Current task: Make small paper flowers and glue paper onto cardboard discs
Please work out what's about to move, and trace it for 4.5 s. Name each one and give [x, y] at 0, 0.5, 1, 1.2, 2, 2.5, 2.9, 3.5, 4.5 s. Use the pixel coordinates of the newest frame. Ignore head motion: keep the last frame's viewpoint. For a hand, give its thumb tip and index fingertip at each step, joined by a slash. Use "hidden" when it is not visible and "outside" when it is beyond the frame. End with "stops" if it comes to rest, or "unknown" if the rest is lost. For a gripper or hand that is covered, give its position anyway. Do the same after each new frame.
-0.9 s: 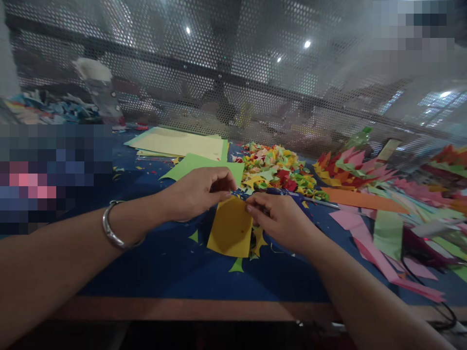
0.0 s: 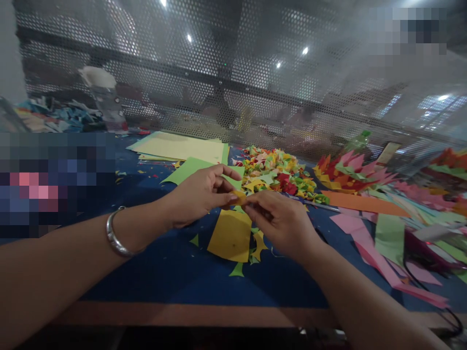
small dark-handled scissors: [263, 221] [263, 221] [263, 221] [263, 221] [263, 221] [263, 221] [263, 221] [263, 221] [257, 207]
left hand: [242, 198]/[239, 182] [249, 205]/[243, 181] [247, 200]/[241, 180] [246, 199]/[241, 181] [243, 201]/[242, 199] [247, 208]/[239, 206] [247, 203]/[237, 202] [246, 204]/[239, 208] [249, 195]/[243, 195]
right hand: [249, 208]/[244, 208] [248, 205]/[248, 209] [248, 204]/[251, 211] [249, 202]/[251, 207] [248, 208]/[252, 214] [246, 208]/[249, 214] [253, 197]/[254, 205] [253, 203]/[257, 211] [258, 213]/[258, 215]

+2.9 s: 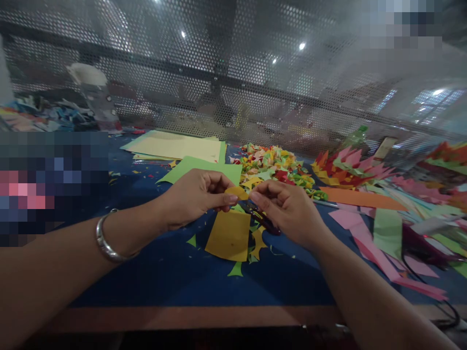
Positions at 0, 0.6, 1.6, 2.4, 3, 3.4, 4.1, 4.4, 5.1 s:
small yellow paper circle: [236, 193] [238, 197] [238, 190] [247, 192] [236, 183] [236, 182] [238, 183] [234, 186] [234, 197]
small dark-handled scissors: [261, 218] [261, 218] [256, 205] [260, 189] [260, 189] [258, 190] [259, 188] [259, 202] [260, 221]
left hand: [246, 201]/[235, 200] [244, 202]/[237, 207] [247, 193]/[241, 193] [253, 197]/[249, 199] [243, 186]/[238, 189] [245, 188]/[240, 190] [245, 189]/[237, 191] [243, 191]/[236, 191] [247, 196]/[236, 198]
right hand: [251, 195]/[253, 203] [252, 202]/[256, 209] [256, 211]/[257, 213] [254, 192]/[256, 187] [255, 195]/[257, 192] [252, 198]/[256, 195] [256, 192]/[257, 195] [253, 204]/[258, 205] [249, 207]/[242, 201]

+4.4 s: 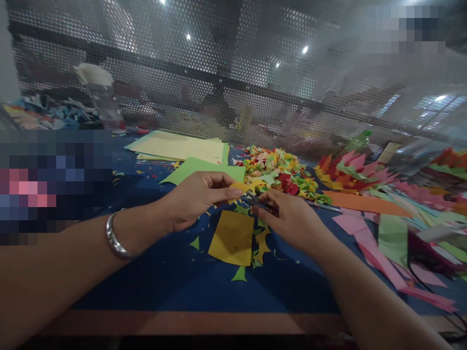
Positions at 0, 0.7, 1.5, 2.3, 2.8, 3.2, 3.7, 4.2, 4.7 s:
small yellow paper circle: [238, 189] [238, 200] [244, 196] [249, 202] [246, 205] [246, 200] [246, 202] [249, 199] [247, 196]
small dark-handled scissors: [262, 205] [264, 225] stops
left hand: [247, 194]/[240, 194] [251, 199]/[240, 201] [246, 197]/[249, 196] [257, 209]/[255, 211] [246, 211]/[254, 193] [254, 212]/[248, 218] [256, 214]/[251, 216] [254, 205]/[253, 219] [255, 200]/[248, 198]
right hand: [256, 208]/[261, 208] [253, 211]/[246, 204] [252, 204]/[253, 207] [251, 204]/[257, 207] [252, 205]/[254, 206] [254, 198]/[257, 203] stops

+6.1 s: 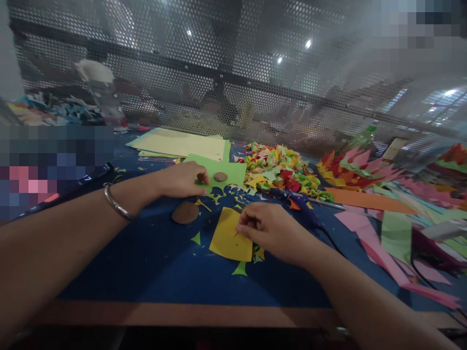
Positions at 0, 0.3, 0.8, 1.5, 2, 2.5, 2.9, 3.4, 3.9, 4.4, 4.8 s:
small green paper circle: [204, 186] [213, 175] [238, 194] [247, 195] [248, 195] [248, 193] [242, 197] [244, 202] [249, 202] [248, 206] [245, 201]
left hand: [207, 193]/[206, 185] [219, 182]/[217, 174] [252, 202]/[242, 201] [256, 203]/[247, 201] [249, 199]/[243, 208] [250, 195]/[243, 204] [241, 205]/[237, 208] [237, 207]/[231, 207] [243, 207]/[245, 202] [244, 211]/[244, 206] [244, 204]/[245, 197]
right hand: [241, 228]/[242, 233] [241, 227]/[243, 228] [247, 209]/[243, 208] [251, 201]/[254, 204] [251, 200]/[253, 204] [251, 198]/[251, 204] [249, 203]/[252, 209] [249, 210]/[255, 215] [254, 211]/[260, 217] [253, 216]/[262, 220] [260, 207]/[261, 209]

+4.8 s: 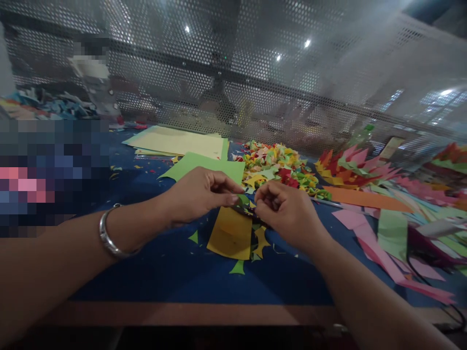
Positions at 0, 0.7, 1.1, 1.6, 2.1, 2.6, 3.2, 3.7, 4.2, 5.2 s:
small yellow paper circle: [227, 222] [227, 222] [227, 222] [227, 222] [227, 222] [227, 222] [227, 222] [226, 226] [240, 200] [240, 197]
small green paper circle: [244, 199] [243, 191] [247, 190] [247, 192] [246, 193] [244, 198] [247, 200] [250, 196] [247, 196] [242, 192]
left hand: [242, 202]/[243, 195] [249, 193]/[240, 193] [250, 193]/[243, 192] [251, 203]/[245, 194] [248, 201]/[244, 199] [250, 206]/[244, 202] [247, 205]/[243, 210] [221, 233]/[230, 229] [238, 208]/[239, 206] [241, 196]/[237, 185]
right hand: [258, 206]/[259, 208] [251, 204]/[245, 206] [252, 200]/[250, 200] [251, 198]/[253, 198] [249, 199]/[251, 196] [249, 200]/[251, 199] [250, 197]/[253, 202] [254, 194]/[259, 199] [252, 199]/[255, 201] [249, 204]/[248, 200]

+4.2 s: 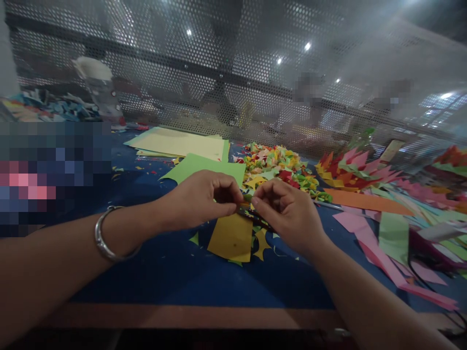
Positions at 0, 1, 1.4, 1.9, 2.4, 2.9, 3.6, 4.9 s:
left hand: [239, 210]/[239, 208] [242, 198]/[238, 187] [241, 199]/[237, 189] [242, 196]/[237, 186] [243, 198]/[236, 189] [240, 198]/[234, 192] [249, 196]/[242, 189] [247, 199]/[242, 186]
right hand: [253, 201]/[256, 203] [250, 206]/[249, 202] [250, 204]/[249, 202] [251, 206]/[249, 203] [252, 205]/[250, 206] [249, 207]/[247, 207] [253, 204]/[253, 206] [249, 202]/[251, 203]

